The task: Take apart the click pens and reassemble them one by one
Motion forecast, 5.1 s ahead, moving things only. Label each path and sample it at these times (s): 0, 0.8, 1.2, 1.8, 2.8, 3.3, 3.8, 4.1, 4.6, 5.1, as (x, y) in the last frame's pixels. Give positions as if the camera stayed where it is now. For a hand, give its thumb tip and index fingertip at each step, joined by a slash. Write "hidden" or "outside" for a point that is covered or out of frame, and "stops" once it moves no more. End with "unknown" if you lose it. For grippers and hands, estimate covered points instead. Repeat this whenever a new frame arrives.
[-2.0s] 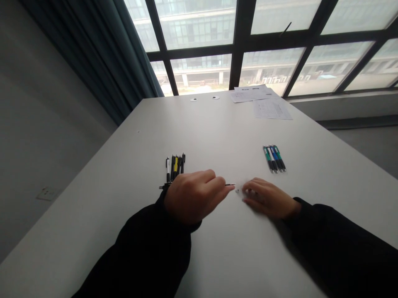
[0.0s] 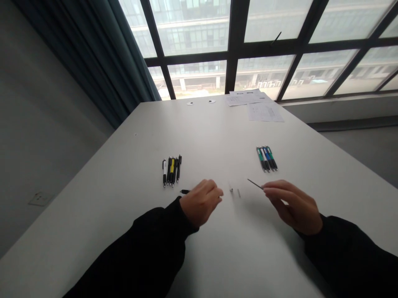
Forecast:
black click pen barrel: (194, 193) (219, 196) (220, 200) (220, 200) (233, 214) (225, 206) (224, 204) (223, 203) (220, 198) (221, 189)
thin ink refill: (258, 185) (253, 198) (253, 199) (253, 200) (332, 179) (263, 178) hidden hidden hidden hidden
left hand: (223, 199)/(221, 202) (226, 235)/(230, 216) (208, 198)/(198, 209) (216, 201)/(224, 204) (247, 231)/(240, 212) (236, 222)/(230, 204) (235, 219)/(231, 205) (235, 217)/(232, 203) (232, 207)/(227, 196) (225, 196)/(226, 189)
right hand: (271, 200)/(264, 194) (264, 210)/(256, 208) (272, 189)/(273, 193) (266, 203)/(255, 199) (341, 180)/(355, 171) (266, 182)/(267, 177) (243, 194)/(244, 197) (243, 194)/(242, 195) (239, 190)/(239, 190) (238, 192)/(240, 188)

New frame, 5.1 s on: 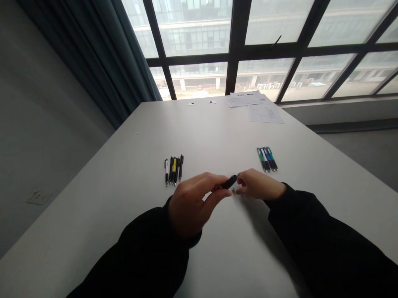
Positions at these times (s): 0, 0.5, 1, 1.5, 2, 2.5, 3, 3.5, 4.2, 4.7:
black click pen barrel: (225, 185) (228, 189) (229, 197) (229, 199) (227, 191) (226, 189) (223, 189) (225, 187) stops
small pen spring: (243, 190) (248, 187) (258, 182) (248, 186) (239, 180) (240, 178) (246, 183) hidden hidden hidden
silver pen tip cone: (234, 191) hidden hidden hidden hidden hidden (255, 177) (246, 181) (247, 183) hidden
left hand: (230, 192)/(230, 186) (230, 192)/(235, 183) (235, 207)/(234, 194) (235, 208)/(236, 195) (231, 201)/(232, 189) (229, 197)/(232, 184) (226, 193)/(231, 183) stops
right hand: (239, 190)/(241, 187) (246, 189)/(243, 191) (261, 176)/(264, 166) (254, 182)/(259, 175) (240, 181)/(236, 173) unknown

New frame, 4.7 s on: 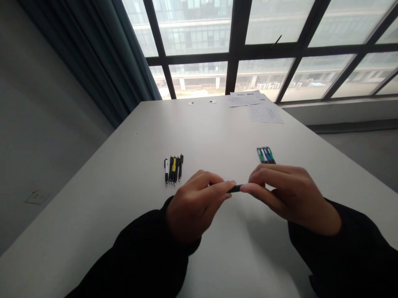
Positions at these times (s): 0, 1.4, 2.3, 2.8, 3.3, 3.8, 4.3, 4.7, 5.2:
black click pen barrel: (229, 189) (219, 187) (207, 184) (209, 187) (226, 166) (258, 157) stops
left hand: (226, 193)/(236, 184) (218, 187)/(223, 188) (225, 204)/(204, 146) (224, 206)/(208, 152) (224, 179)/(197, 150) (232, 194)/(230, 186) (231, 196)/(230, 191) stops
right hand: (244, 190)/(252, 193) (234, 196)/(248, 208) (213, 225)/(216, 240) (212, 224)/(215, 237) (232, 184)/(236, 190) (261, 170)/(265, 175) stops

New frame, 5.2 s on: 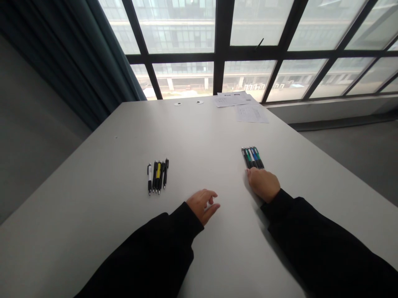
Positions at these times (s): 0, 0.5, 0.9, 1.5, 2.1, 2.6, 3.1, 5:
glossy black click pen with silver trim: (166, 174) (166, 174) (166, 174) (164, 168) (167, 169) (201, 176) (174, 157) hidden
left hand: (217, 204)/(216, 199) (217, 204)/(216, 199) (217, 204)/(216, 200) (170, 178)/(164, 176) (169, 180)/(167, 178) (188, 181)/(192, 179) (156, 162)/(150, 155) unknown
right hand: (248, 171)/(253, 177) (247, 171)/(253, 177) (246, 171)/(252, 179) (240, 175)/(247, 182) (240, 175)/(247, 183) (227, 180)/(227, 173) (229, 153)/(223, 145) unknown

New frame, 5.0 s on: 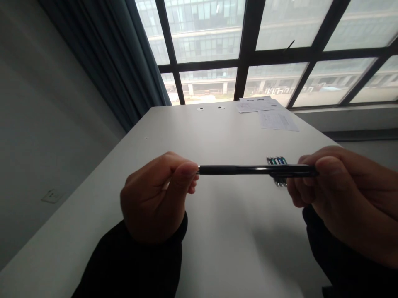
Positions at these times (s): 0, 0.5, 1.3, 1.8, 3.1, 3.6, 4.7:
glossy black click pen with silver trim: hidden hidden hidden (249, 168) (215, 162) (235, 177) (227, 187)
silver pen tip cone: hidden hidden hidden hidden (167, 147) (268, 172) hidden

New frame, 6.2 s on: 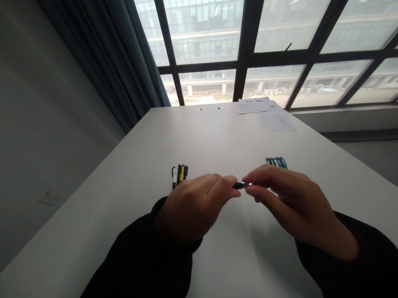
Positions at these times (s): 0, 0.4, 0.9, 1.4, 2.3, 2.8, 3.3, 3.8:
glossy black click pen with silver trim: (211, 186) (212, 188) (205, 190) (199, 192) (204, 200) (202, 198) (205, 199) (199, 196)
silver pen tip cone: (248, 185) (245, 188) hidden hidden (243, 197) stops
small pen spring: hidden hidden hidden (241, 190) (256, 225) (254, 221) (260, 240) hidden
left hand: (239, 195)/(236, 185) (238, 197)/(234, 189) (229, 190)/(228, 191) (239, 196)/(222, 199) (257, 232)/(220, 220) (256, 229)/(217, 216) (255, 231)/(218, 215) (246, 218)/(215, 209)
right hand: (248, 192)/(246, 185) (255, 196)/(251, 196) (247, 196)/(246, 200) unknown

